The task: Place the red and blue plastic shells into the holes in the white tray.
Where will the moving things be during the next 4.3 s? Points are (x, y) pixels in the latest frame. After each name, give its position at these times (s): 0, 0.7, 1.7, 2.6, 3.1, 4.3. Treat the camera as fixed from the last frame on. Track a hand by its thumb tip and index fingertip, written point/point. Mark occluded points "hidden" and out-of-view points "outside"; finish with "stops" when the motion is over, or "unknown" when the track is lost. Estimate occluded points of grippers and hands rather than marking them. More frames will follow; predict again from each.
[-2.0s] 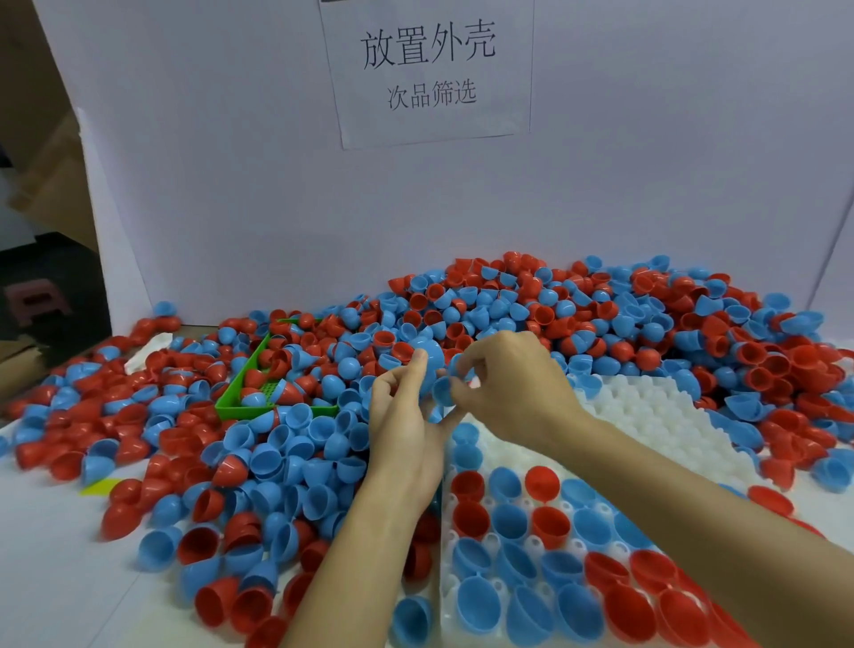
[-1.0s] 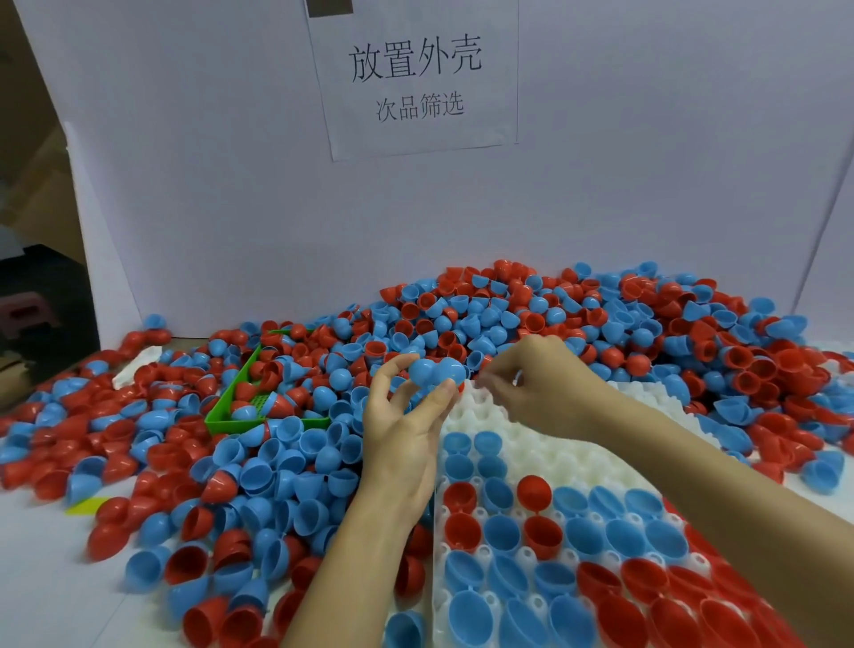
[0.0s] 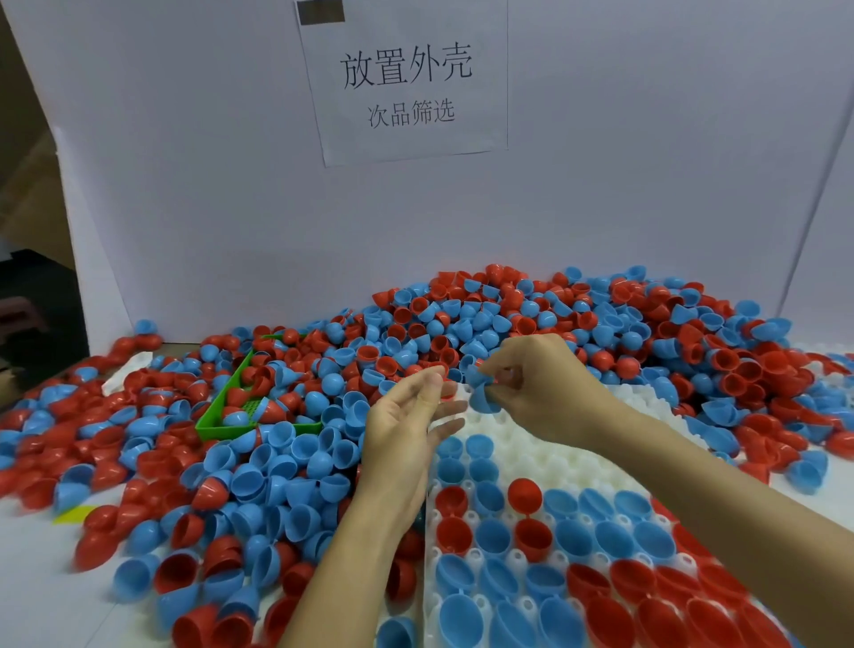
blue hinged plastic shell: (482, 389) (514, 464) stops
bunch of red and blue shells: hidden hidden hidden (455, 301) (407, 269) (453, 299)
blue hinged plastic shell: hidden hidden hidden hidden (436, 287) (494, 317)
red hinged plastic shell: hidden hidden hidden hidden (416, 260) (454, 283)
blue hinged plastic shell: hidden hidden hidden hidden (391, 243) (406, 280)
left hand: (434, 373)/(447, 368) (336, 390)/(337, 362) (512, 359)/(507, 289) (459, 328)/(467, 301) (423, 272)/(416, 254) (475, 285)/(464, 274)
right hand: (484, 385)/(473, 376) (524, 439)/(542, 446) (686, 392)/(671, 374) (685, 407)/(671, 391) (688, 405)/(670, 388) (489, 322)/(475, 347)

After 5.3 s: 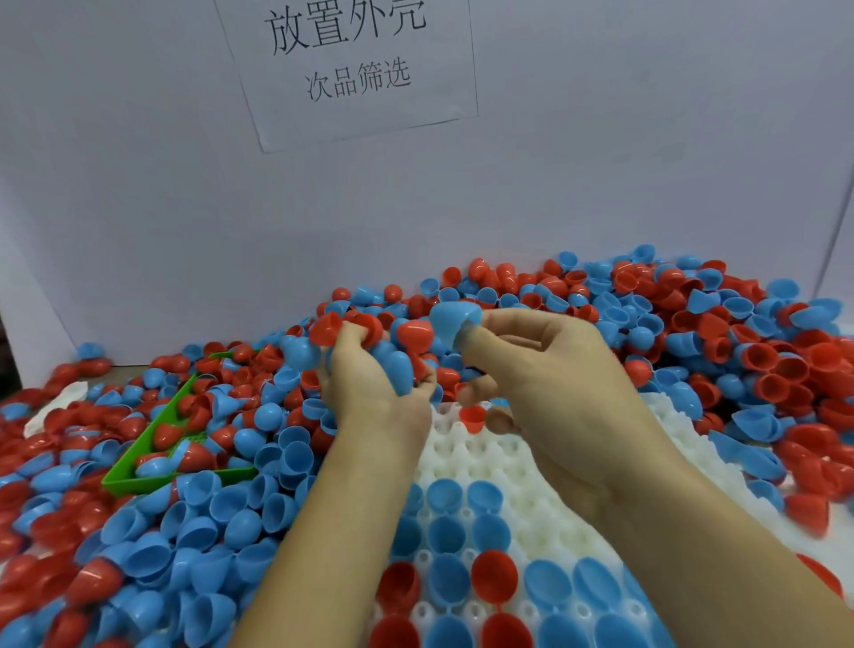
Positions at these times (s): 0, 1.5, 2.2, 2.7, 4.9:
bunch of red and blue shells: (367, 347) (346, 326) (429, 317) (402, 328) hidden
blue hinged plastic shell: (454, 325) (529, 514) stops
red hinged plastic shell: (416, 342) (397, 319) (494, 334) (472, 335) hidden
blue plastic shell: hidden hidden (488, 307) (452, 315) hidden
red hinged plastic shell: (346, 330) (325, 300) (417, 288) (383, 305) hidden
blue hinged plastic shell: (302, 353) (278, 324) (365, 300) (341, 325) hidden
left hand: (386, 320)/(385, 320) (365, 293)/(357, 307) (465, 292)/(471, 291) (428, 295)/(431, 298) unknown
right hand: (451, 322)/(445, 328) (520, 474)/(517, 465) (485, 310)/(495, 291) (474, 328)/(472, 292) unknown

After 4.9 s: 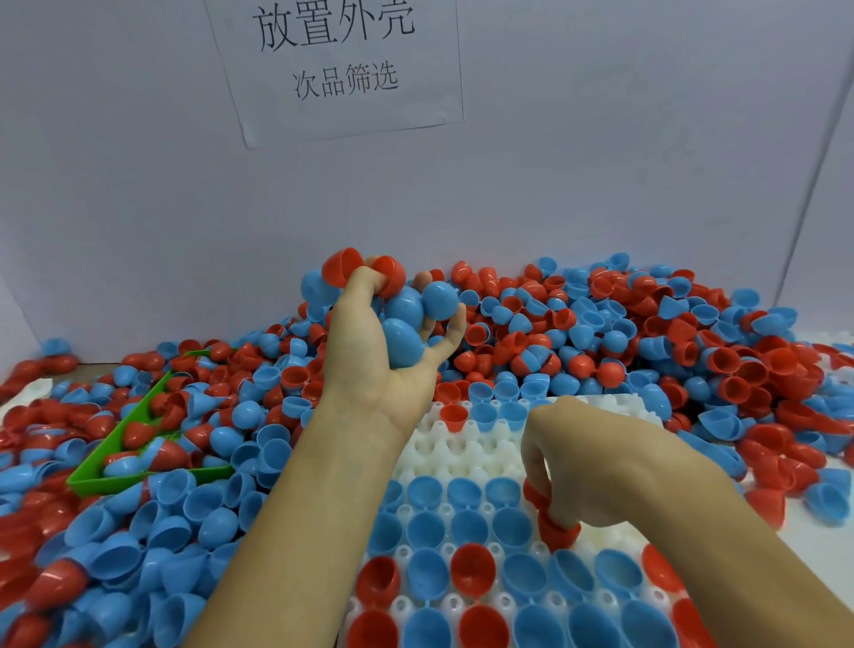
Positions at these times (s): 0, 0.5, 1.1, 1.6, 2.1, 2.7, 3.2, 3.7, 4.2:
bunch of red and blue shells: hidden (384, 303) (430, 308) (405, 313) (395, 315) (389, 339) (415, 319) (403, 316) (408, 321)
blue plastic shell: hidden (439, 302) (494, 316) (483, 307) (480, 317) (229, 293) hidden hidden hidden
blue plastic shell: hidden hidden hidden hidden hidden hidden hidden (434, 338) (452, 328)
red hinged plastic shell: hidden (365, 274) (425, 274) (400, 283) (389, 285) (386, 318) (416, 293) (405, 295) (402, 298)
blue hinged plastic shell: hidden (320, 291) (379, 278) (353, 293) (342, 295) (343, 321) (368, 289) (352, 296) (355, 302)

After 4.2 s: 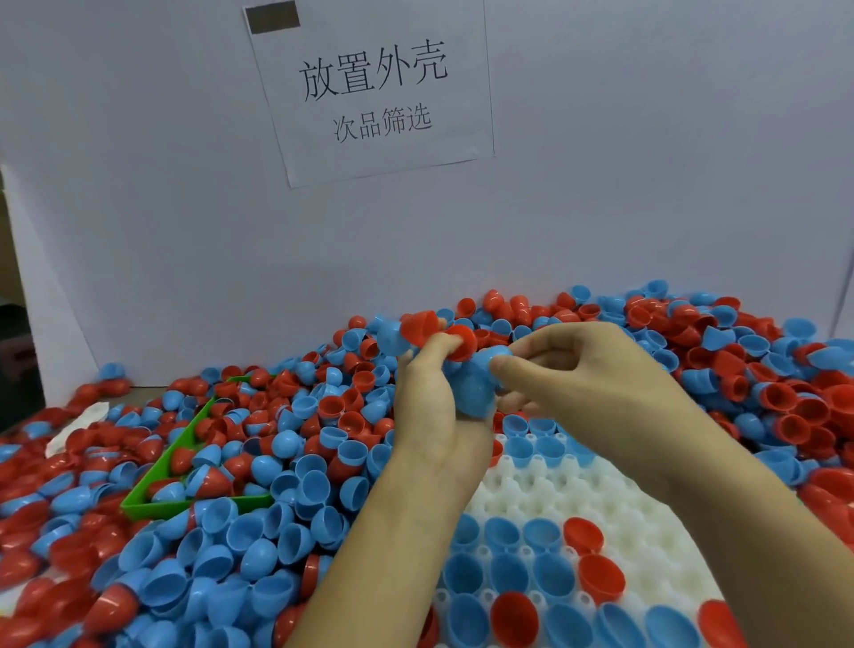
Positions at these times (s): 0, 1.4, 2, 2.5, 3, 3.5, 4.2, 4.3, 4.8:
bunch of red and blue shells: (444, 357) hidden hidden (439, 367) (462, 364) (458, 362) (443, 359) stops
blue hinged plastic shell: hidden hidden (464, 390) (537, 361) (524, 361) (527, 361) (602, 416) (628, 475) (635, 558)
red hinged plastic shell: (439, 334) hidden hidden (433, 349) (459, 349) (462, 349) (451, 348) stops
blue hinged plastic shell: (394, 338) hidden hidden (400, 352) (420, 348) (415, 346) (403, 342) stops

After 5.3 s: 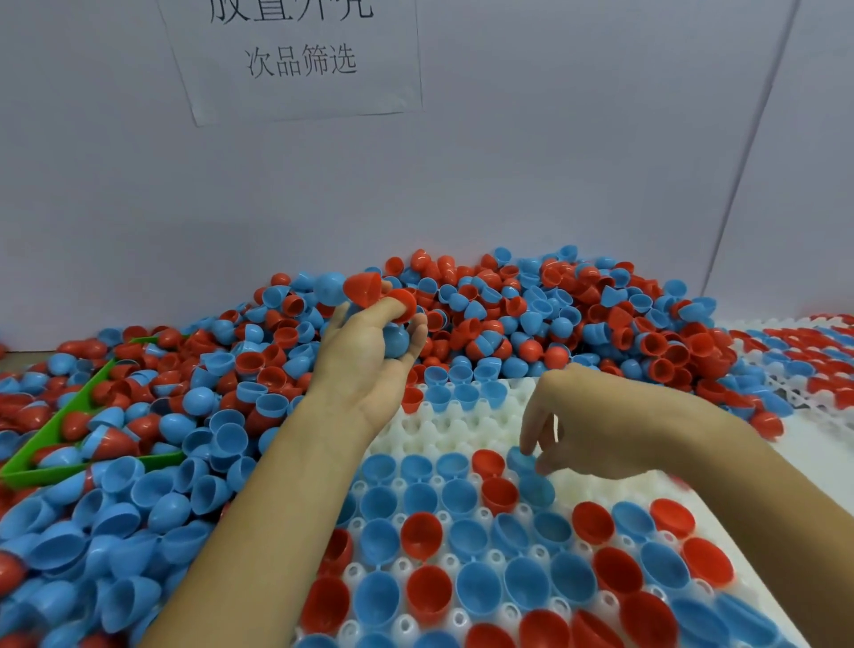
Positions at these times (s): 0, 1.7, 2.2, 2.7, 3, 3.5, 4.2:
bunch of red and blue shells: (374, 306) hidden hidden (415, 303) (407, 289) (432, 298) (425, 309)
red hinged plastic shell: (380, 295) hidden hidden (425, 290) (416, 271) (448, 280) (485, 325)
blue hinged plastic shell: (331, 289) hidden hidden (375, 281) (375, 258) (403, 264) (393, 272)

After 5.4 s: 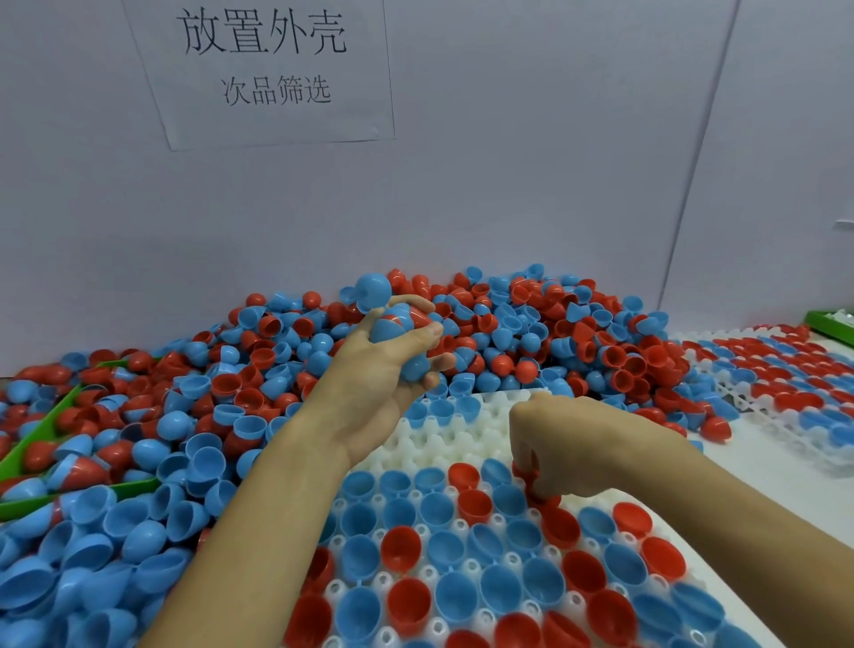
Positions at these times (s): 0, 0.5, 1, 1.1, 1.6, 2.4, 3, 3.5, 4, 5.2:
bunch of red and blue shells: (398, 329) (417, 335) (435, 345) (433, 341) (407, 333) (425, 347) (420, 345) (431, 349) (446, 359) (404, 343)
red hinged plastic shell: hidden hidden hidden hidden (455, 342) (465, 361) (568, 480) stops
blue hinged plastic shell: (372, 291) (396, 298) (431, 313) (425, 306) (376, 299) (407, 311) (405, 306) (415, 311) (481, 307) (496, 321)
left hand: (442, 325)/(437, 309) (455, 352)/(461, 323) (474, 360)/(475, 342) (471, 358)/(475, 334) (446, 327)/(454, 314) (467, 353)/(467, 344) (468, 351)/(465, 342) (471, 365)/(474, 349) (488, 363)/(492, 345) (444, 357)/(437, 341)
right hand: (527, 481)/(530, 472) (485, 325)/(474, 332) (449, 329)/(442, 320) (452, 344)/(448, 324) (464, 342)/(466, 338) (463, 361)/(456, 347) (553, 472)/(550, 469) (549, 386)/(514, 385) (476, 292)/(465, 289) (506, 305)/(495, 319)

